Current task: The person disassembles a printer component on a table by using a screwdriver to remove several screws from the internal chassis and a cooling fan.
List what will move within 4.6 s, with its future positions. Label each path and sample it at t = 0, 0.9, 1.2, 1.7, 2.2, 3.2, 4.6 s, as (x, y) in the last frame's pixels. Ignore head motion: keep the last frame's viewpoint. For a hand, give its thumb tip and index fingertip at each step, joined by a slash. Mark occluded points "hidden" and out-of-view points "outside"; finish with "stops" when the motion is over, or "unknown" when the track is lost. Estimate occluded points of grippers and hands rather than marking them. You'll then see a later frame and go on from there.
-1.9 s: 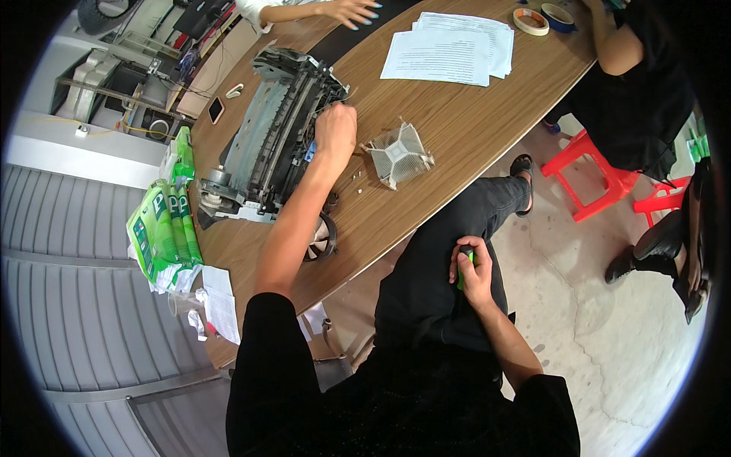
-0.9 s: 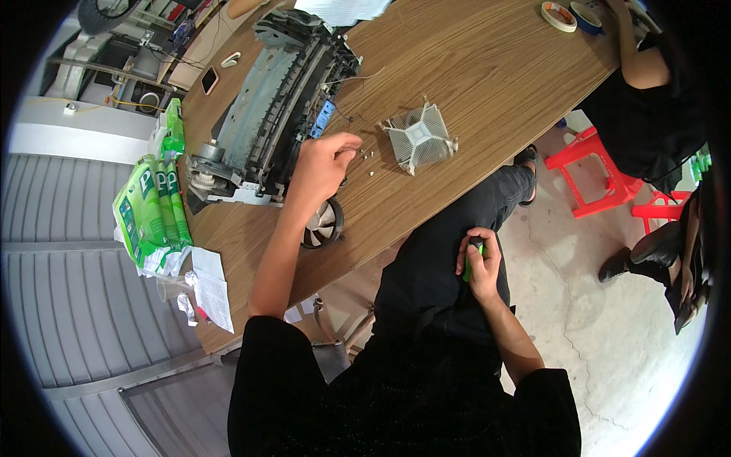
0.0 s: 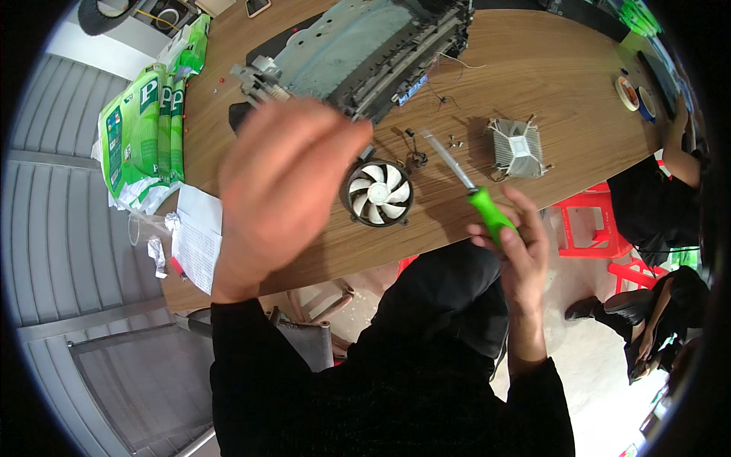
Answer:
green-handled screwdriver: (476, 197) (415, 198) (402, 213) (411, 199) (405, 200) (412, 189) (408, 189)
left hand: (355, 150)/(367, 131) (332, 129)/(354, 107) (333, 127)/(355, 105) (332, 126)/(353, 102) (331, 124)/(349, 109) (394, 190)/(402, 173) (362, 152)/(384, 158)
right hand: (508, 227)/(507, 197) (444, 223)/(433, 199) (413, 250)/(410, 222) (445, 204)/(415, 191) (423, 231)/(413, 187) (449, 224)/(448, 205) (435, 244)/(444, 210)

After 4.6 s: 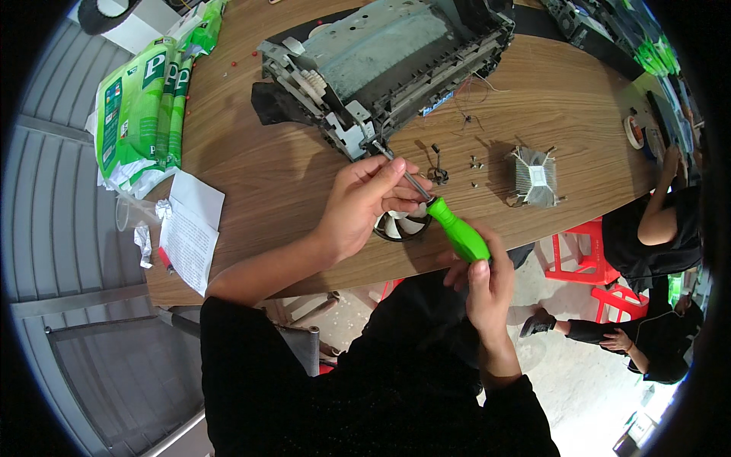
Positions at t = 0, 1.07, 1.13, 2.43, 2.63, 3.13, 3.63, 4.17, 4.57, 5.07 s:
green-handled screwdriver: (434, 205) (391, 207) (400, 198) (432, 204) (431, 204) (448, 216) (509, 290) (489, 302) stops
small silver screw: (373, 142) hidden hidden (377, 142) (374, 140) (390, 156) (434, 156) (471, 157) stops
left hand: (393, 160)/(412, 170) (355, 156)/(367, 156) (349, 151)/(361, 151) (375, 149)/(397, 149) (374, 149)/(395, 146) (378, 151)/(397, 146) (430, 204)/(427, 195) (444, 159)/(451, 145) (424, 144)/(436, 130) (446, 168)/(449, 160)
right hand: (455, 261)/(465, 229) (434, 258)/(430, 229) (438, 255)/(437, 225) (456, 254)/(463, 232) (452, 257)/(455, 237) (468, 263)/(473, 247) (545, 268)/(531, 256) (521, 267)/(506, 258) unknown

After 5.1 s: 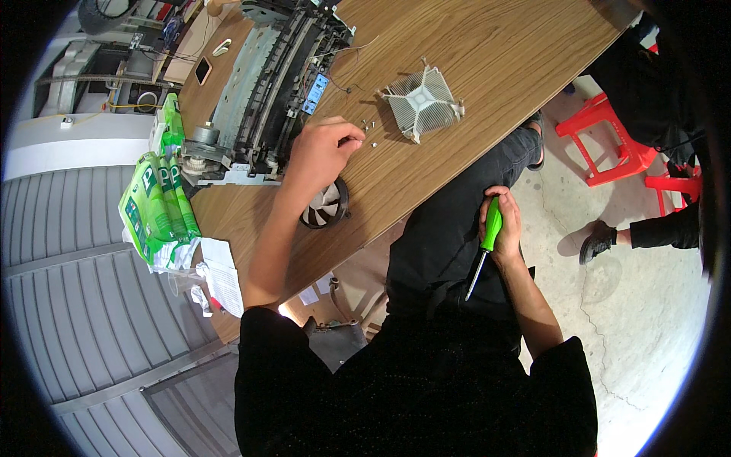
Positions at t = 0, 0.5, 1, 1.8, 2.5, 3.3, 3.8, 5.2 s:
green-handled screwdriver: (487, 246) (487, 247) (434, 47) (395, 20) (390, 21) (389, 20) (382, 5) (386, 5)
left hand: (357, 142)/(357, 134) (376, 128)/(376, 120) (299, 28)/(282, 10) (317, 10)/(306, 5) (312, 11)/(305, 7) (311, 10)/(301, 5) (312, 10)/(303, 4) (354, 15)/(363, 1)

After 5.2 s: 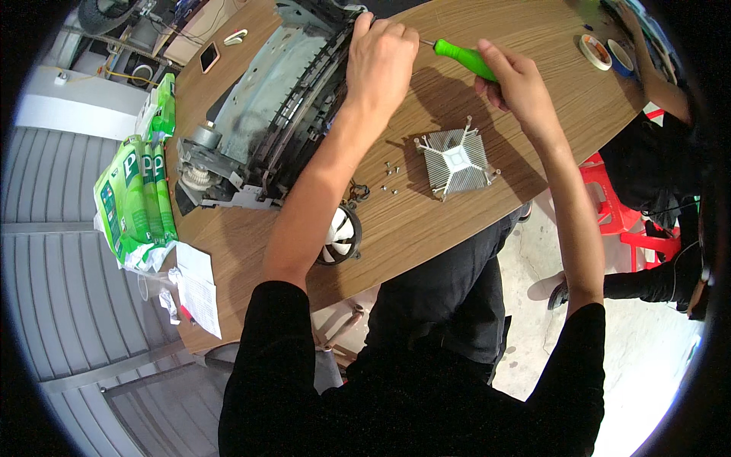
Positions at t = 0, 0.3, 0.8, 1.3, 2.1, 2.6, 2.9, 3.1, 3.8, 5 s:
green-handled screwdriver: (439, 46) (440, 38) (433, 41) (447, 44) (498, 89) (530, 118) (549, 146) (542, 191) (506, 239) (470, 290)
small silver screw: hidden hidden hidden (380, 26) (432, 55) (473, 111) (496, 151) stops
left hand: (403, 46)/(415, 33) (421, 49)/(433, 27) (419, 47)/(420, 43) (432, 55)/(433, 30) (432, 71)/(432, 46) (410, 115)/(407, 86) (440, 203)/(449, 140) (463, 174)/(476, 132) (359, 171)/(358, 161) (395, 251)/(398, 243)
right hand: (476, 46)/(470, 61) (468, 66)/(476, 39) (471, 75)/(464, 42) (474, 65)/(472, 42) (533, 114)/(524, 95) (550, 153)/(547, 132) (557, 185)/(560, 166) (521, 221)/(531, 199) (489, 258)/(497, 247) (474, 312)/(480, 283)

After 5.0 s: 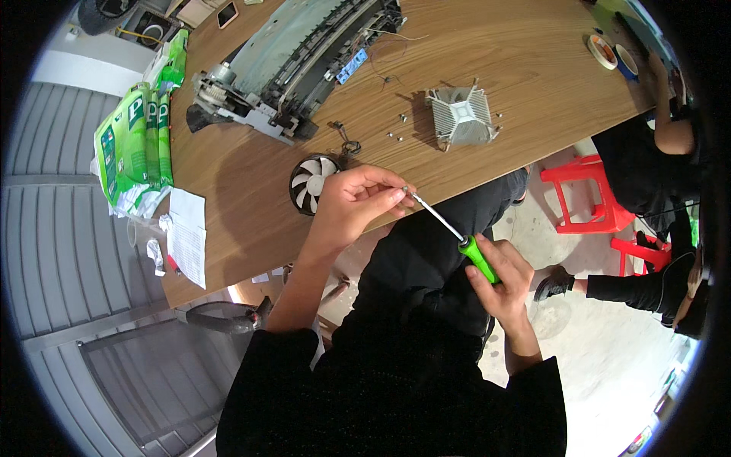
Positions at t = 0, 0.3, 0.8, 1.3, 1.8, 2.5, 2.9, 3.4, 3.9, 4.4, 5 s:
green-handled screwdriver: (466, 243) (458, 242) (431, 231) (342, 165) (342, 158) (339, 159) (344, 151) (343, 149) (339, 149) (334, 155) (336, 156)
small silver screw: (405, 190) (398, 195) (365, 177) (283, 122) (284, 119) (288, 121) (282, 117) stops
left hand: (395, 193)/(398, 185) (388, 196)/(393, 189) (356, 181)/(366, 175) (282, 130)/(292, 122) (285, 127)/(295, 120) (284, 124)/(297, 119) (303, 130)/(312, 119) (308, 130)/(315, 121) stops
right hand: (469, 268)/(477, 236) (463, 265)/(467, 235) (438, 256)/(440, 219) (361, 195)/(357, 160) (360, 186)/(356, 152) (357, 186)/(355, 153) (371, 155)/(358, 150) (391, 172)/(385, 161) (364, 201)/(385, 163) (355, 200)/(374, 164) (358, 197)/(364, 160)

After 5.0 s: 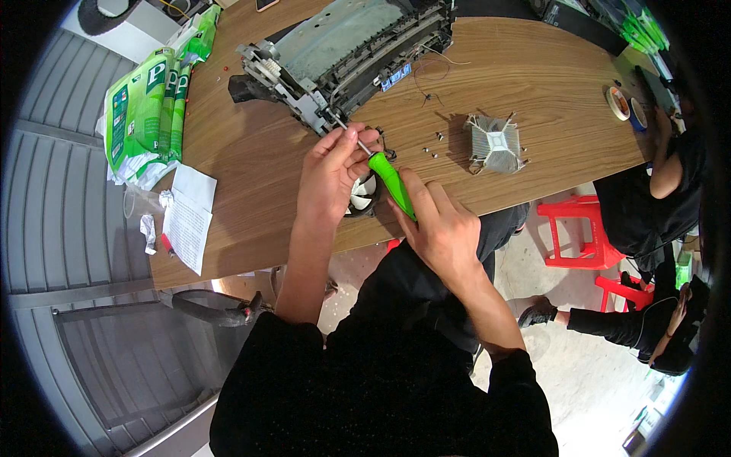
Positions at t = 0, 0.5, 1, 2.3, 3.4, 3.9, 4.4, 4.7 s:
green-handled screwdriver: (376, 160) (375, 158) (377, 160) (376, 163) (382, 156) (384, 159) (422, 258) (441, 278)
gray printer chassis: (346, 48) (346, 48) (346, 48) (346, 48) (346, 48) (346, 48) (355, 58) (347, 72)
left hand: (349, 130)/(358, 125) (349, 125)/(358, 122) (345, 133)/(355, 129) (347, 131)/(357, 128) (284, 73)/(290, 49) (290, 75)/(294, 48) (253, 86)/(264, 58) (241, 115)/(226, 80)
right hand: (392, 204)/(408, 169) (385, 215)/(412, 163) (392, 204)/(402, 165) (392, 202)/(401, 166) (402, 177)/(406, 160) (403, 173)/(390, 169) (429, 278)/(415, 268) (439, 293)/(439, 284)

